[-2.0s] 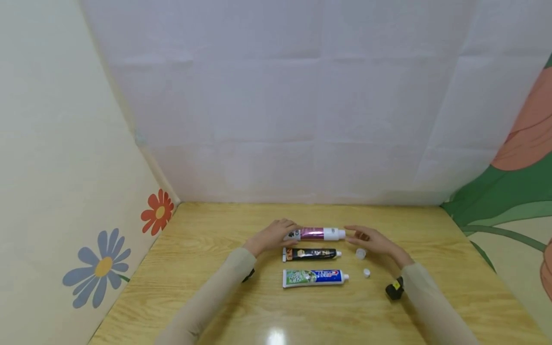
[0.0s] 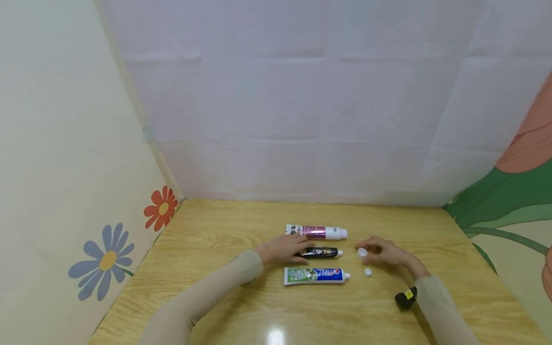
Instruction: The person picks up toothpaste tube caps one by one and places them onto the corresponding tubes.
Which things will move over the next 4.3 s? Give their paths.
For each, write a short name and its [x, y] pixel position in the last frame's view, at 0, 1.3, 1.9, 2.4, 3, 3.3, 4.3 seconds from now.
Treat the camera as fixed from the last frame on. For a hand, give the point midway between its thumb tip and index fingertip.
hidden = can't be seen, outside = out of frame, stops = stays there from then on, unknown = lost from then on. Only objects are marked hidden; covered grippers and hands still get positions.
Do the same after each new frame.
black toothpaste tube: [313, 252] [313, 252] [312, 248] [313, 246] [313, 242] [313, 237] [311, 231]
large white toothpaste cap: [362, 253] [363, 253] [362, 250] [362, 245] [361, 242] [361, 237] [358, 232]
left hand: [304, 254] [303, 253] [302, 249] [301, 246] [301, 242] [300, 238] [299, 233]
right hand: [351, 253] [353, 253] [352, 251] [350, 246] [349, 242] [348, 238] [345, 233]

